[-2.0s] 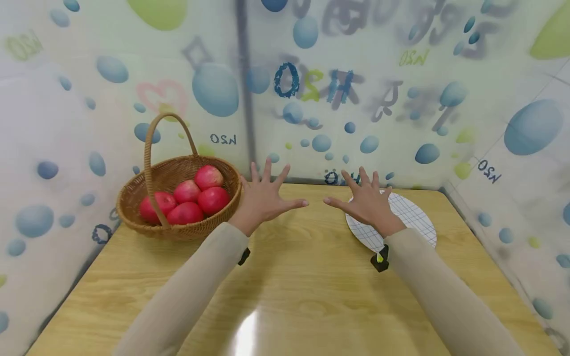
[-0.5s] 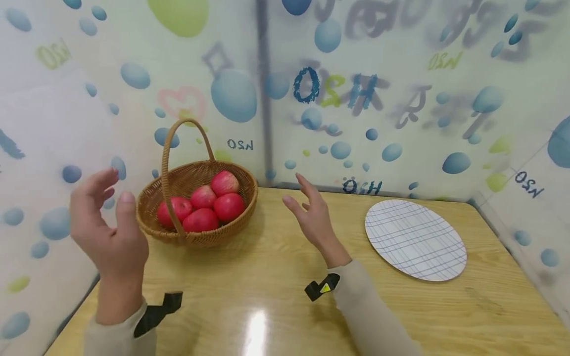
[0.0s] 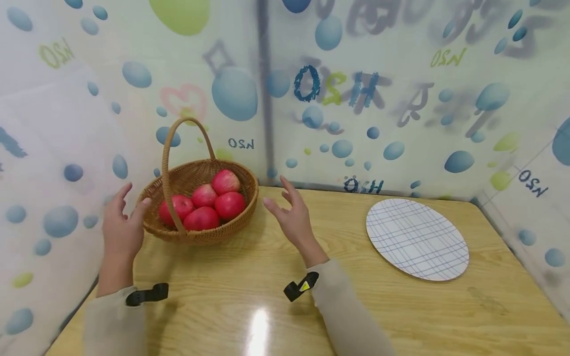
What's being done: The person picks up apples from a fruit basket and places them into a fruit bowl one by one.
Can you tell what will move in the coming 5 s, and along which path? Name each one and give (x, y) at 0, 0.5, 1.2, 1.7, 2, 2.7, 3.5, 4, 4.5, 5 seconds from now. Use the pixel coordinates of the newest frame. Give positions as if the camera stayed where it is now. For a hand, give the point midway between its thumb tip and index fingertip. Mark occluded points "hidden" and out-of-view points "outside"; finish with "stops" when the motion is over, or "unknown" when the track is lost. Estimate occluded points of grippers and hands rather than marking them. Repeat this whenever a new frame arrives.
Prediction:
wicker basket with handle: (198, 202) (198, 202) (199, 200) (202, 199) (211, 200) (231, 201) (256, 203) (275, 205) (289, 206) (303, 206)
red-yellow apple: (226, 182) (226, 182) (226, 182) (230, 182) (237, 183) (255, 184) (278, 186) (294, 187) (307, 189) (320, 190)
deep red apple: (230, 205) (230, 205) (230, 205) (233, 205) (242, 205) (260, 208) (283, 210) (301, 211) (313, 213) (327, 214)
red apple: (202, 219) (202, 219) (202, 219) (206, 219) (215, 220) (234, 221) (257, 224) (275, 225) (288, 225) (302, 227)
left hand: (132, 189) (139, 196) (137, 200) (144, 201) (153, 203) (174, 203) (201, 203) (222, 204) (235, 206) (246, 204)
right hand: (268, 186) (256, 196) (244, 204) (246, 203) (256, 202) (275, 203) (302, 209) (322, 209) (336, 209) (351, 209)

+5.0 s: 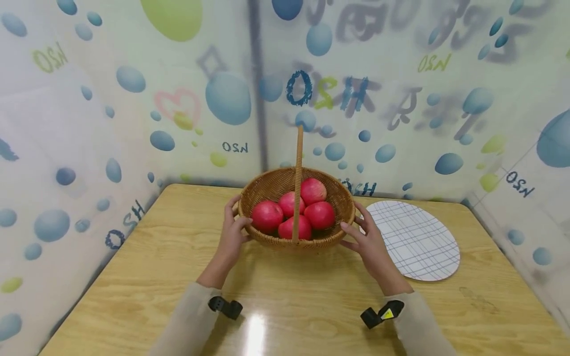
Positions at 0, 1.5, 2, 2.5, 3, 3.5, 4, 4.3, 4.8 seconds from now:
right hand: (344, 210) (346, 201) (324, 193) (304, 195) (304, 196) (307, 197) (307, 200) (308, 206) (309, 208)

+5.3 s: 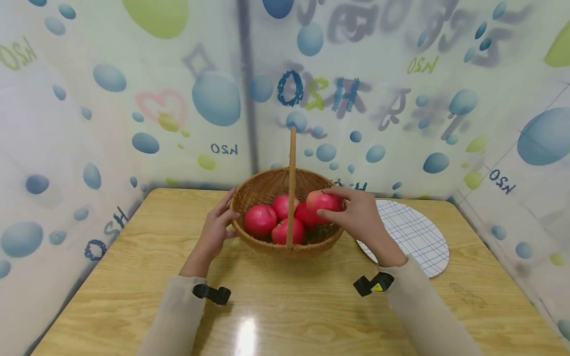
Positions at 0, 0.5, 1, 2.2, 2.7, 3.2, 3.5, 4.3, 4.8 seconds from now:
red-yellow apple: (324, 205) (352, 201) (367, 195) (379, 213) stops
right hand: (316, 202) (349, 196) (363, 192) (373, 209) (372, 212) (372, 214) (372, 213) (369, 204) (345, 195)

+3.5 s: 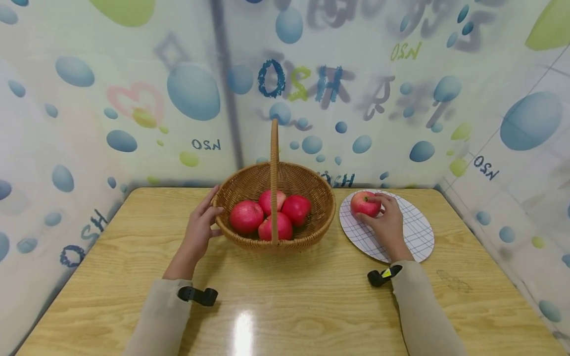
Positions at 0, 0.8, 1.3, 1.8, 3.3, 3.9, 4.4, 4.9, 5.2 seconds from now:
deep red apple: (296, 209) (296, 209) (296, 209) (296, 209) (294, 207) (295, 204) (297, 196) (306, 191) (324, 188)
right hand: (359, 205) (355, 196) (330, 188) (296, 186) (283, 201) (284, 200) (287, 191) (300, 184) (322, 183)

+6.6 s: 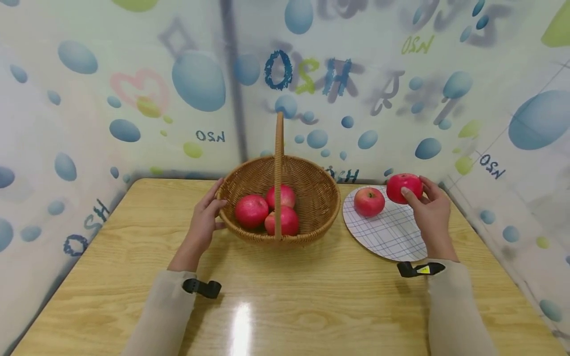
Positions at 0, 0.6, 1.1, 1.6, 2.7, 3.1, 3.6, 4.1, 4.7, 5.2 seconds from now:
deep red apple: (404, 189) (402, 197) (400, 201) stops
right hand: (411, 180) (407, 190) (403, 194) (401, 197) (401, 197) (405, 194) (396, 180) (367, 174) (315, 183) (284, 195)

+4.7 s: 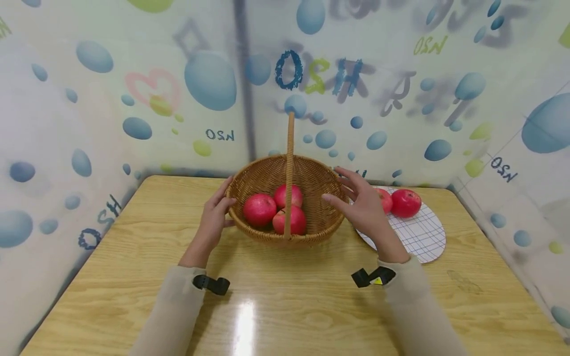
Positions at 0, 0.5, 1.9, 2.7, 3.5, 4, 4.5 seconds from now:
red apple: (289, 222) (289, 222) (287, 222) (287, 222) (289, 210) (306, 195) (336, 188)
right hand: (324, 183) (293, 194) (279, 219) (278, 222) (281, 207) (297, 193) (331, 183)

